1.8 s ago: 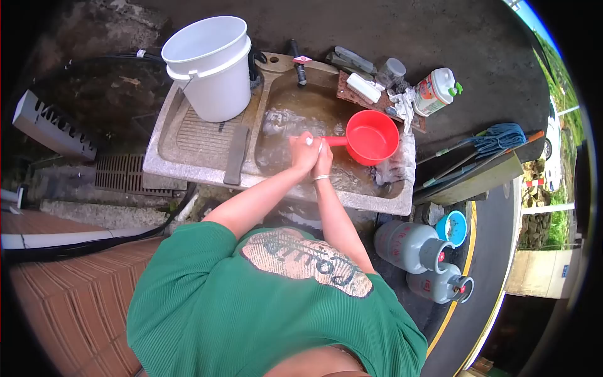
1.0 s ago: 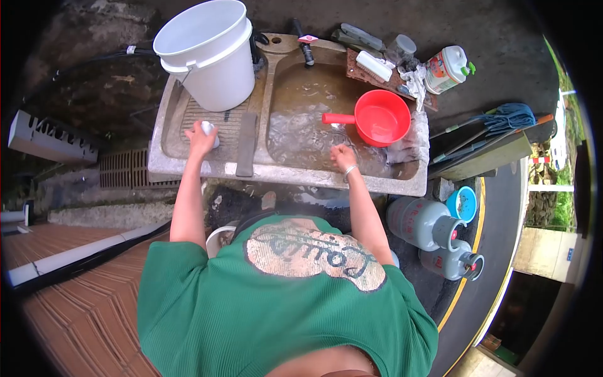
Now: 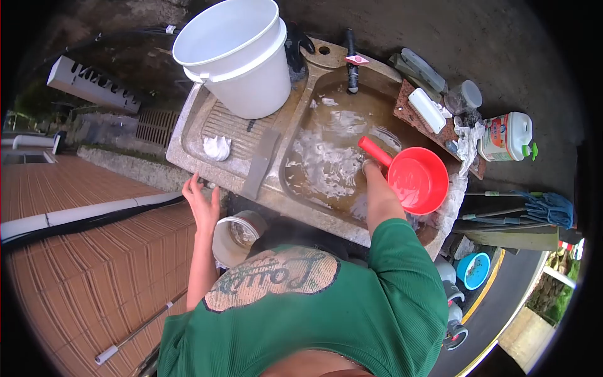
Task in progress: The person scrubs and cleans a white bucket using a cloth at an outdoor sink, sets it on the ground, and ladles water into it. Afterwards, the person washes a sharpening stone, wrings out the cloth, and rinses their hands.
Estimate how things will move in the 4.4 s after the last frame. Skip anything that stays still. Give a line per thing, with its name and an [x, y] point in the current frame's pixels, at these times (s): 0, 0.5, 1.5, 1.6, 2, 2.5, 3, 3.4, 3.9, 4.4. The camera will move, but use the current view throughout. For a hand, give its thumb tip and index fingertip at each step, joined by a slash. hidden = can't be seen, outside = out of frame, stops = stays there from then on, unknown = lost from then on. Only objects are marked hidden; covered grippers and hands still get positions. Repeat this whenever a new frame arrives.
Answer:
white plastic bucket: [236, 58] [236, 58] [234, 59] [238, 68] [326, 101] [499, 275] [462, 247] [424, 215] [404, 204] [425, 222]
round black drain plug: hidden [352, 148] hidden hidden hidden [285, 117] stops
left hand: [215, 190]/[196, 173] [203, 143]/[184, 132] [196, 98]/[200, 78] [199, 119]/[195, 91] [233, 174]/[226, 96] [476, 290]/[501, 247] [453, 229]/[467, 211] [454, 223]/[465, 213] [454, 221]/[462, 209] [452, 223]/[460, 210]
right hand: [360, 165]/[365, 160] [350, 152]/[354, 144] [264, 73]/[277, 66] [272, 104]/[298, 84] [348, 194]/[380, 149] [470, 312]/[481, 299] [450, 266]/[451, 265] [419, 225]/[416, 232] [405, 218]/[409, 223] [440, 214]/[439, 211]

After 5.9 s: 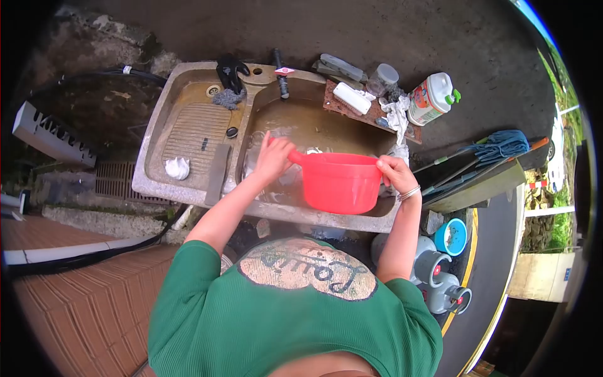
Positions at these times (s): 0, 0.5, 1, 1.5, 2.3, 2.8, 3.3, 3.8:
red plastic water ladle: [340, 182] [359, 139] [389, 143] [469, 216] [448, 248] [465, 266] [451, 272] [455, 266]
left hand: [290, 163]/[293, 147] [324, 178]/[310, 170] [350, 194]/[349, 178] [347, 199]/[353, 183] [344, 196]/[349, 183] [340, 192]/[344, 182] [355, 192]/[359, 183] [318, 185]/[318, 175]
right hand: [376, 163]/[379, 174] [413, 156]/[410, 155] [350, 177]/[358, 169] [438, 225]/[436, 229] [434, 255]/[429, 263] [444, 268]/[436, 266] [426, 261]/[421, 269] [431, 255]/[436, 258]

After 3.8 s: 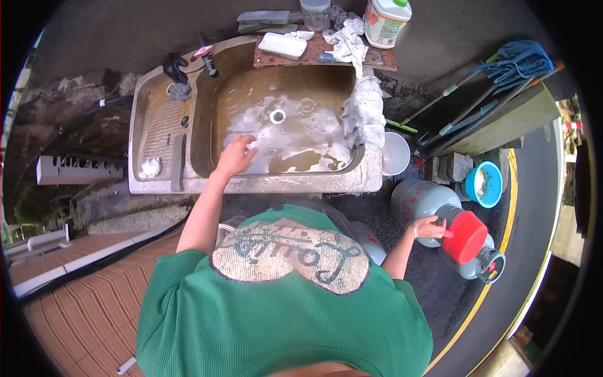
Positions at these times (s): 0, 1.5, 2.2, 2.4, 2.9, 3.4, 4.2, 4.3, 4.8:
red plastic water ladle: [464, 237] [442, 240] stops
small white cloth: [151, 167] [151, 167] [151, 167] [151, 167] [153, 163] [169, 138] [208, 154] [212, 155] [346, 96]
long gray sharpening stone: [178, 163] [231, 129] [253, 15] [248, 15] [262, 12] stops
left hand: [254, 151]/[252, 141] [220, 142]/[216, 119] [184, 199]/[168, 192] [177, 198]/[161, 192] [156, 167]/[141, 161] [170, 141]/[162, 134] [201, 146]/[212, 146] [209, 146]/[217, 147] [227, 152]/[230, 154]
right hand: [437, 217]/[445, 220] [233, 136]/[217, 117] [261, 17]/[256, 7] [252, 13]/[249, 6] [283, 152]/[279, 147] [270, 166]/[267, 162] [211, 162]/[206, 145] [213, 162]/[211, 148] [337, 116]/[343, 117]

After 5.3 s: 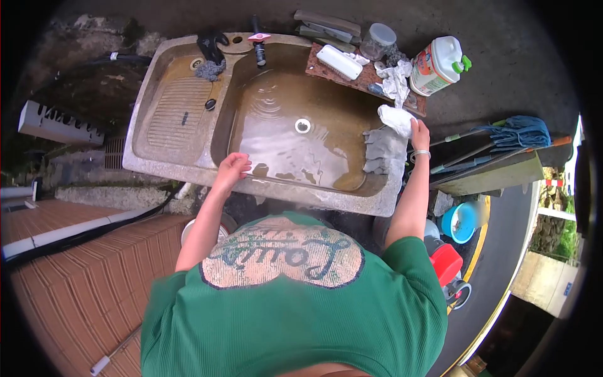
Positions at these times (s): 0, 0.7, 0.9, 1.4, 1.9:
round black drain plug: [210, 105] [213, 104] [207, 101] [301, 131] [374, 73]
left hand: [245, 157]/[248, 156] [209, 110]/[213, 97] [211, 101]/[210, 94] [286, 131]/[286, 136] [230, 165]/[231, 162]
right hand: [412, 118]/[412, 122] [416, 134]/[426, 133] [375, 155]/[382, 147] [297, 138]/[300, 115] [370, 79]/[376, 65]

